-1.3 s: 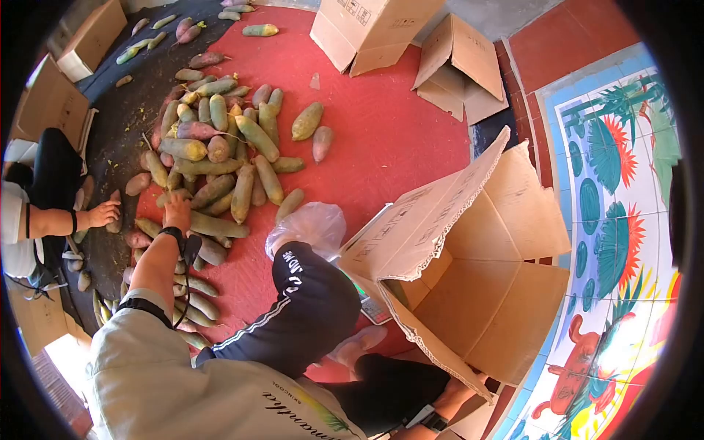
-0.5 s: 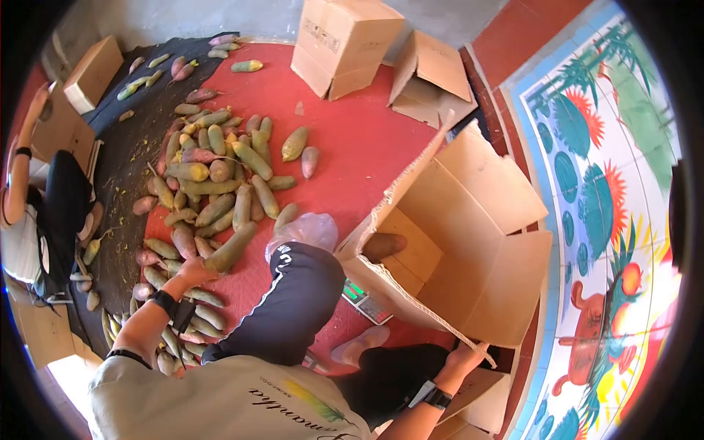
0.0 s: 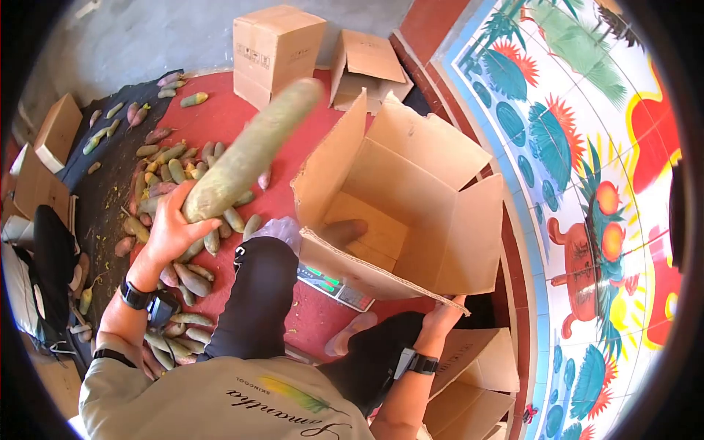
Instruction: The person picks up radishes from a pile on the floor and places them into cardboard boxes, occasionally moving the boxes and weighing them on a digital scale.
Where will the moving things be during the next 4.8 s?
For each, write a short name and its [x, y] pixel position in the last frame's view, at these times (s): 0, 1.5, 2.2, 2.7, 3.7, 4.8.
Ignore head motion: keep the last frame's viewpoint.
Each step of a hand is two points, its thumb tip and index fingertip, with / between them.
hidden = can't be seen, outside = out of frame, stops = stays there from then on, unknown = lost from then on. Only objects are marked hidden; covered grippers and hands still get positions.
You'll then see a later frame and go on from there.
plump reddish radish: [163, 269] [163, 269] [163, 269] [166, 272] [171, 277] [218, 189]
left hand: [218, 220]/[206, 185] [258, 204]/[269, 200] [191, 299]/[187, 291] [175, 276]/[163, 263] [179, 282]/[163, 264] [213, 204]/[192, 151]

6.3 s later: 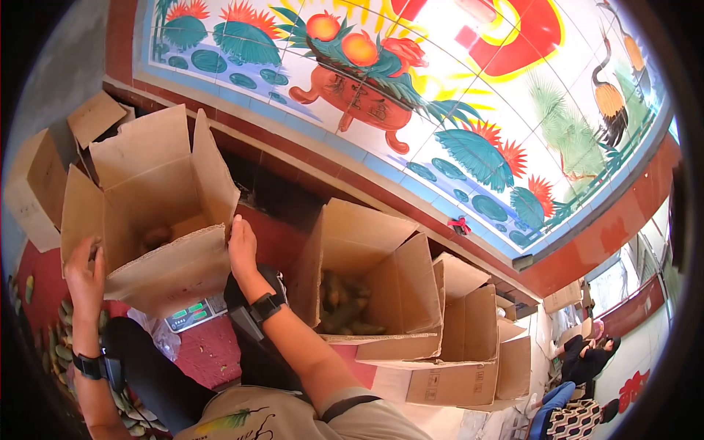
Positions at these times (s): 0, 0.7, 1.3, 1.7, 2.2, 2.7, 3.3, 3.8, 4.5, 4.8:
large open cardboard box: [152, 209] [154, 212] [152, 216] [151, 219] [153, 219] [156, 222] [165, 223] [169, 226] [170, 218] [168, 220]
left hand: [97, 252]/[93, 240] [65, 319]/[55, 305] [135, 394]/[128, 388] [147, 403]/[144, 400] [144, 402]/[139, 398] unknown
right hand: [239, 218]/[230, 228] [243, 216]/[232, 221] [241, 217]/[232, 221] [244, 217]/[232, 220] [250, 220]/[244, 221] [252, 212]/[241, 215] [259, 210]/[252, 213] [259, 211]/[255, 214] [253, 216]/[250, 214] [248, 216]/[245, 215]

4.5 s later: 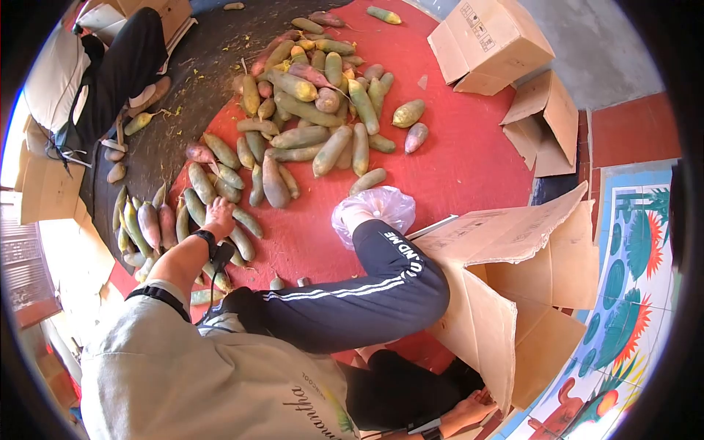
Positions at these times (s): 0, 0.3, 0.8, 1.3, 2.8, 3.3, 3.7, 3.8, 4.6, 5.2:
pale green radish: [332, 150] [332, 150] [332, 150] [332, 150] hidden [454, 134] [566, 302] [566, 317] [514, 318] hidden
large open cardboard box: [508, 295] [507, 294] [504, 296] [504, 290] [519, 292] [536, 305] [540, 347] [538, 348] [539, 336] [538, 317]
left hand: [232, 223]/[233, 209] [216, 210]/[218, 193] [266, 180]/[276, 160] [265, 180]/[269, 173] [328, 155]/[332, 161] [428, 144]/[415, 116] [559, 313]/[574, 268] [557, 327]/[573, 289] [515, 321]/[524, 304] [545, 336]/[565, 334]
right hand: [498, 400]/[498, 390] [500, 398]/[499, 388] [499, 397]/[498, 388] [500, 396]/[497, 387] [497, 384]/[499, 379] [500, 401]/[502, 385] [503, 411]/[510, 407] [503, 410]/[510, 406] [501, 392]/[505, 394] [501, 395]/[501, 395]

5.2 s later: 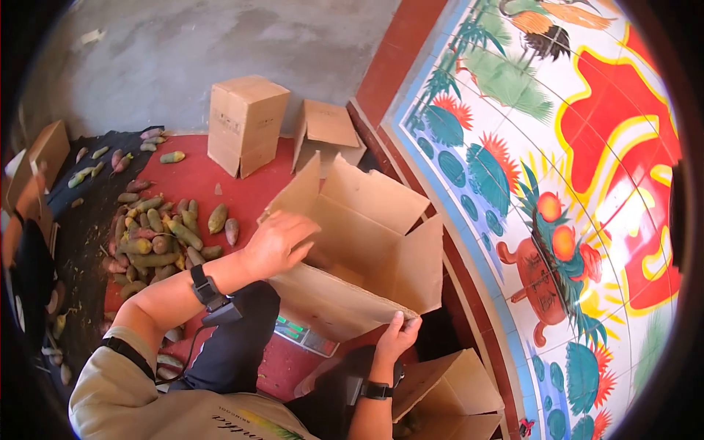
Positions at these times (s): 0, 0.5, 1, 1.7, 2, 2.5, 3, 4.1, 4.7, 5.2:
long green radish with yellow end: hidden hidden hidden hidden hidden hidden hidden [146, 266] [224, 179] [312, 260]
large open cardboard box: [350, 247] [346, 247] [344, 246] [342, 250] [343, 255] [347, 256] hidden [374, 268] [345, 247] [348, 248]
left hand: [307, 245]/[316, 229] [206, 262]/[205, 246] [186, 306]/[182, 302] [138, 170]/[130, 152] [160, 251]/[153, 238] [160, 268]/[153, 255] [147, 253]/[149, 237] [164, 293]/[167, 281] [188, 192]/[184, 161] [311, 257]/[312, 236]
right hand: [402, 314]/[405, 315] [412, 318]/[406, 318] [430, 324]/[414, 317] [433, 323]/[419, 314] [432, 321]/[420, 313] [414, 318]/[424, 319] unknown

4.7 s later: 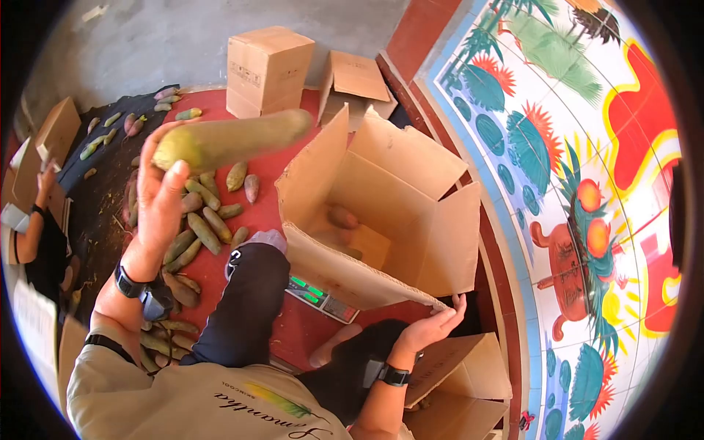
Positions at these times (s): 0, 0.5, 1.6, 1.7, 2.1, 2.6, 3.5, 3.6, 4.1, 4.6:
long green radish with yellow end: [231, 140] [340, 231] hidden hidden hidden hidden hidden hidden hidden hidden
left hand: [184, 161]/[181, 120] [338, 228]/[340, 203] [207, 281]/[204, 275] [203, 288]/[199, 283] [198, 296]/[196, 294] [202, 297]/[200, 296] [211, 291]/[208, 287] [214, 290]/[209, 282] [219, 253]/[209, 253] [213, 250]/[212, 254]
right hand: [456, 311]/[463, 296] [448, 320]/[432, 315] [454, 315]/[440, 305] [455, 316]/[442, 306] [456, 315]/[440, 304] [453, 316]/[441, 305] [456, 315]/[443, 301] [458, 315]/[444, 300] [451, 306]/[442, 299] [457, 305]/[446, 292]

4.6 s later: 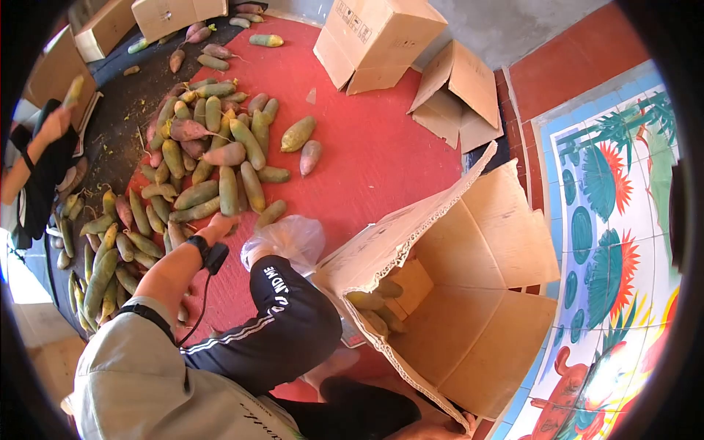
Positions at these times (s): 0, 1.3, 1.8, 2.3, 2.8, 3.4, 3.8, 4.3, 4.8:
thick green radish: [228, 191] [463, 377] [406, 367] hidden hidden hidden hidden hidden hidden
purple radish: hidden hidden hidden hidden hidden hidden [162, 259] [173, 275] [205, 291]
large open cardboard box: [445, 286] [473, 349] [465, 341] [452, 308] [440, 305] [438, 300] [442, 295] stops
left hand: [237, 213]/[235, 216] [423, 370]/[418, 332] [424, 343]/[440, 318] [211, 221]/[208, 214] [192, 271]/[190, 259] [187, 292]/[196, 258] [184, 295]/[196, 260] [171, 270]/[167, 253] [153, 230]/[144, 223]
right hand: [474, 434]/[471, 411] outside/[443, 430] [458, 439]/[445, 430] [465, 439]/[451, 422] outside/[466, 415] outside/[467, 413] stops

